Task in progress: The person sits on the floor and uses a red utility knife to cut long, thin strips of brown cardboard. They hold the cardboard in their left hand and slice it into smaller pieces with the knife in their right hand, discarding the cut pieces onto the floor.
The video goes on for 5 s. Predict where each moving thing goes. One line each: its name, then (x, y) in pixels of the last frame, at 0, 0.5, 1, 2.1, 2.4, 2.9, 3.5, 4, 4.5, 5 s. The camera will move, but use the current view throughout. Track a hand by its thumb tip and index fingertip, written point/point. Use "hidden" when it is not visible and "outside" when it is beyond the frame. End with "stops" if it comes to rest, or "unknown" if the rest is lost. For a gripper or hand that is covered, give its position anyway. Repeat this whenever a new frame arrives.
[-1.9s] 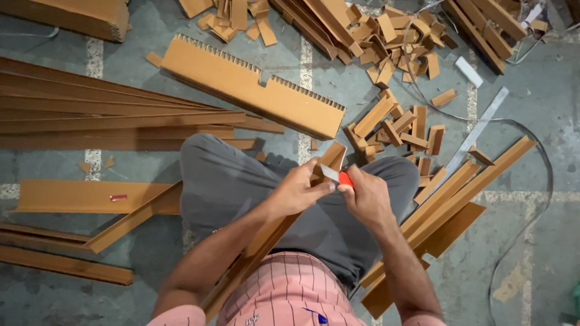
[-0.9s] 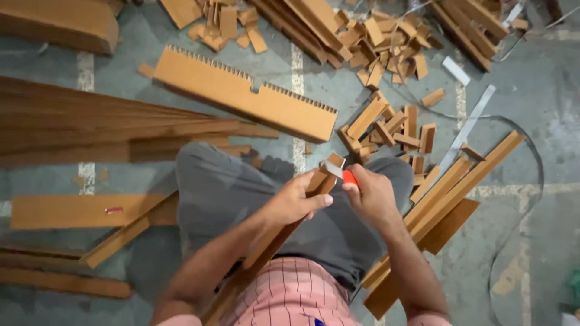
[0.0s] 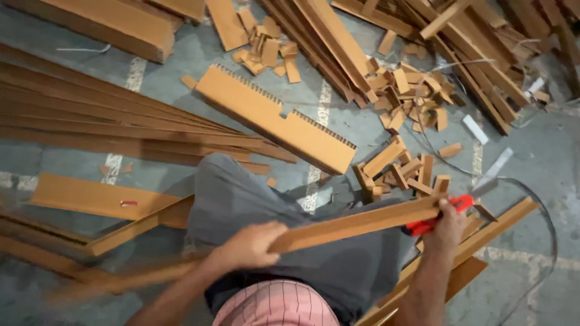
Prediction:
red utility knife: (449, 210) (390, 220) (387, 153) (352, 179) (370, 187) (371, 199) (376, 208) (359, 208) (351, 207) (354, 207)
long brown cardboard strip: (258, 249) (275, 103) (350, 20) hidden hidden hidden hidden hidden hidden hidden
long brown cardboard strip: hidden hidden hidden (151, 125) (217, 213) (276, 241) (280, 242) (276, 245) (275, 251) (277, 254)
left hand: (278, 256)/(284, 231) (266, 96)/(278, 90) (333, 115)/(345, 86) (249, 131)/(240, 132) (287, 187)/(279, 185) (312, 220)/(310, 225) (324, 181)/(339, 195) (342, 204)/(338, 188) (339, 205)/(337, 192) (337, 210)/(334, 199)
right hand: (443, 203)/(442, 195) (387, 210)/(386, 205) (391, 138)/(392, 141) (341, 171)/(349, 155) (360, 177)/(370, 160) (357, 194)/(364, 174) (371, 201)/(369, 184) (356, 210)/(360, 199) (344, 209)/(355, 203) (345, 208)/(361, 201)

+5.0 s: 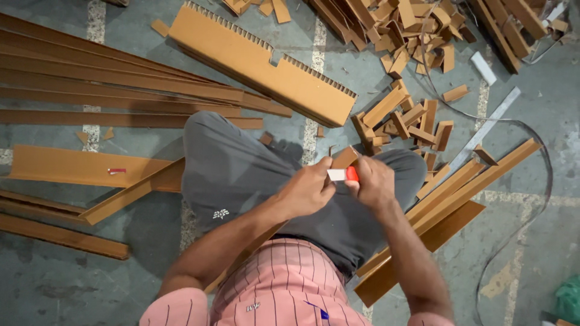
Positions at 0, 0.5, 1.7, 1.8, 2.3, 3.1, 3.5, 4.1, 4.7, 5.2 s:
red utility knife: (351, 174) hidden (344, 181) (345, 180) (422, 144) (434, 141) (361, 164) (405, 155) (385, 155) (368, 150)
long brown cardboard strip: (272, 231) (290, 238) (270, 232) (270, 233) (276, 229) (283, 239) (274, 237) (271, 220) (127, 80) hidden
left hand: (332, 180)/(329, 168) (341, 192)/(339, 184) (333, 182)/(330, 178) (334, 182)/(330, 177) (335, 197)/(329, 188) (336, 215)/(334, 205) (331, 200)/(325, 194) (284, 224)/(281, 214) outside unknown
right hand: (341, 176)/(357, 166) (399, 145)/(404, 141) (336, 185)/(349, 180) (336, 183)/(349, 175) (417, 156)/(420, 154) (414, 153)/(416, 152) (359, 169)/(367, 168) (396, 145)/(394, 148) (400, 141)/(392, 148) (360, 141)/(359, 133)

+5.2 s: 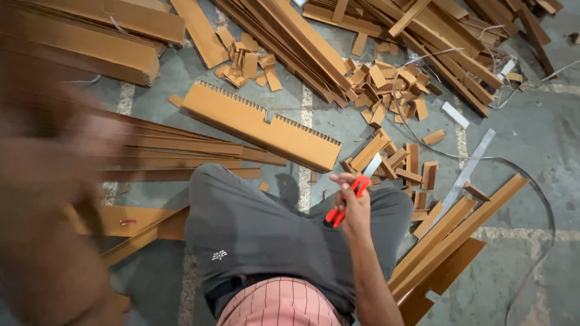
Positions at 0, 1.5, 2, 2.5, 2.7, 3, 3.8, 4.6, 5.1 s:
red utility knife: (354, 192) (348, 212) (349, 214) (369, 209) (377, 207) (353, 220) (366, 215) (355, 219) (357, 216)
long brown cardboard strip: hidden (273, 262) (276, 263) (278, 280) (279, 272) (278, 274) (279, 268) stops
right hand: (346, 185)/(344, 178) (342, 215)/(348, 208) (341, 216)/(351, 209) (432, 181)/(437, 185) (380, 215)/(384, 214) (347, 222)/(360, 224) (363, 213)/(370, 215) (350, 217)/(363, 214) (355, 217)/(365, 220)

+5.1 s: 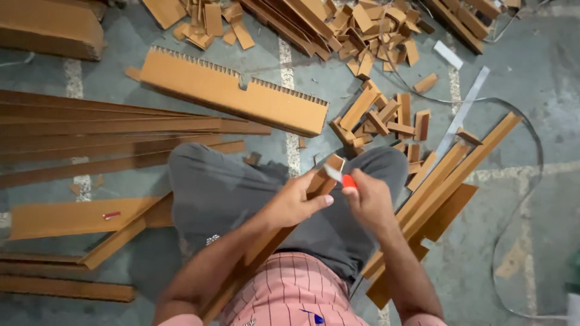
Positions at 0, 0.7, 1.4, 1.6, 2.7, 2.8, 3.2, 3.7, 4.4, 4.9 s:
red utility knife: (348, 181) (357, 171) (395, 163) (371, 80) (329, 141) (328, 143) (327, 149) (324, 155) (330, 175) (326, 184)
long brown cardboard strip: (270, 241) (273, 247) (259, 64) outside hidden hidden hidden hidden hidden hidden
long brown cardboard strip: (113, 163) (113, 163) (113, 163) (113, 163) (60, 146) (72, 142) (48, 139) (126, 208) (239, 244) (242, 240)
left hand: (330, 200)/(330, 178) (329, 217)/(328, 192) (252, 79)/(271, 60) (251, 101)/(263, 67) (157, 121)/(151, 121) (164, 133)/(158, 127) (163, 112)/(159, 114) (224, 157)/(212, 162) (299, 214)/(290, 191) (311, 192)/(308, 178)
right hand: (346, 183)/(356, 183) (344, 170)/(344, 170) (393, 150)/(399, 143) (373, 63)/(374, 64) (318, 136)/(318, 129) (317, 137)/(317, 131) (315, 142)/(314, 136) (320, 147)/(323, 128) (315, 175)/(316, 151) (320, 187)/(327, 179)

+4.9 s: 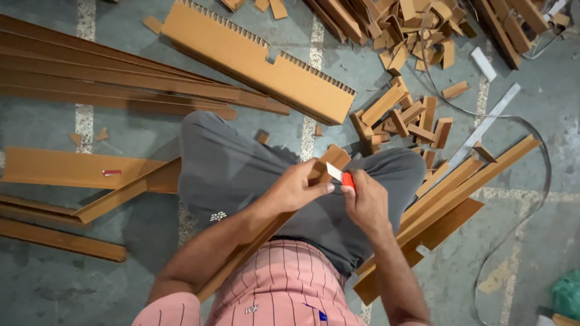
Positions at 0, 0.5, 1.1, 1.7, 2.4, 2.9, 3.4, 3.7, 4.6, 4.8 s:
red utility knife: (347, 180) (346, 182) (358, 164) (365, 167) (346, 187) (357, 173) (370, 169) (351, 176) (357, 161) (389, 149)
long brown cardboard strip: (267, 231) (273, 231) (281, 238) (280, 238) (278, 240) (285, 243) (278, 248) (279, 245) (269, 255) (263, 255)
left hand: (332, 187)/(331, 172) (334, 189)/(332, 172) (337, 186)/(339, 165) (333, 194)/(331, 169) (334, 195)/(332, 170) (339, 195)/(338, 173) (331, 200)/(330, 178) (332, 203)/(333, 178) (332, 202)/(333, 175) (327, 209)/(329, 183)
right hand: (341, 183)/(349, 175) (337, 187)/(349, 179) (348, 169)/(361, 160) (366, 168)/(369, 165) (337, 190)/(352, 188) (349, 176)/(360, 170) (371, 172)/(374, 169) (343, 181)/(357, 178) (359, 157)/(368, 158) (380, 143)/(377, 140)

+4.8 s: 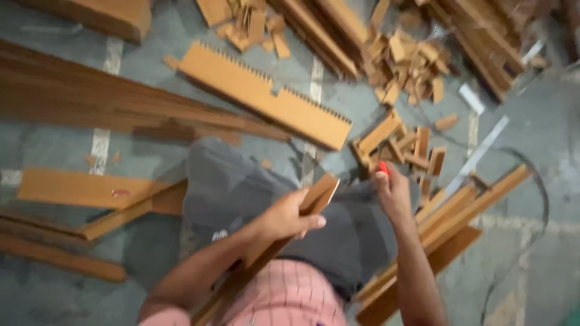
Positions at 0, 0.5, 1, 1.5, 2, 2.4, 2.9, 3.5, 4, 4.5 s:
red utility knife: (383, 169) (424, 170) (380, 174) (400, 178) (441, 172) (368, 186) (356, 192) (351, 196) (351, 188) (353, 190)
long brown cardboard strip: (263, 255) (254, 233) (141, 79) (411, 99) (302, 229) (278, 239) (269, 236) (274, 231) (275, 239) (275, 244)
left hand: (324, 224)/(327, 199) (265, 247)/(263, 219) (225, 115)/(202, 60) (263, 187)/(272, 165) (271, 250)/(272, 254) (340, 199)/(345, 187) (327, 180)/(326, 168) (324, 176)/(330, 168) (335, 189)/(334, 184) (341, 192)/(338, 186)
right hand: (374, 164)/(372, 162) (413, 159)/(412, 157) (392, 166)/(382, 165) (408, 168)/(397, 153) (432, 157)/(443, 147) (356, 179)/(358, 166) (352, 194)/(357, 186) (347, 199)/(351, 192) (346, 191)/(353, 183) (347, 193)/(356, 187)

